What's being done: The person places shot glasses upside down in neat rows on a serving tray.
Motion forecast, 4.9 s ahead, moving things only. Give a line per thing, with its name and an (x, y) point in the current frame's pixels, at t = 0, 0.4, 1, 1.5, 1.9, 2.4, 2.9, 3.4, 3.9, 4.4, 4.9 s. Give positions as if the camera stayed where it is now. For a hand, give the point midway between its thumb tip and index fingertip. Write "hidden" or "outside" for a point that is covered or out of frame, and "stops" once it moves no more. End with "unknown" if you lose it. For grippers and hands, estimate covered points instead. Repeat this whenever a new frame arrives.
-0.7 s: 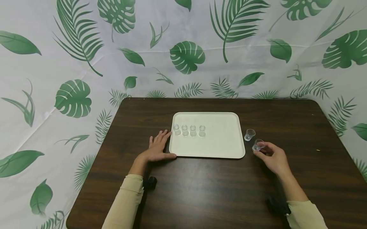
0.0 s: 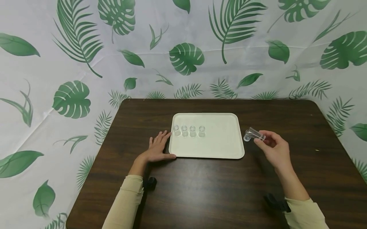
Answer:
clear shot glass: (255, 134) (234, 131) (214, 132) (212, 132) stops
right hand: (258, 136) (238, 131) (217, 128) (214, 129) (213, 129) (216, 129) (221, 133) (244, 132) (257, 136) (252, 137) (251, 138)

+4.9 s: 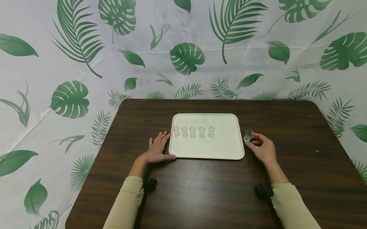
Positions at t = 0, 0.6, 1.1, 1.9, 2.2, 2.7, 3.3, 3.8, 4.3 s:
clear shot glass: (248, 136) (249, 136) (249, 137) (261, 126) (251, 124) (232, 132) (222, 132) stops
right hand: (251, 138) (250, 137) (250, 138) (263, 129) (254, 125) (233, 128) (222, 129) (223, 130) (227, 133)

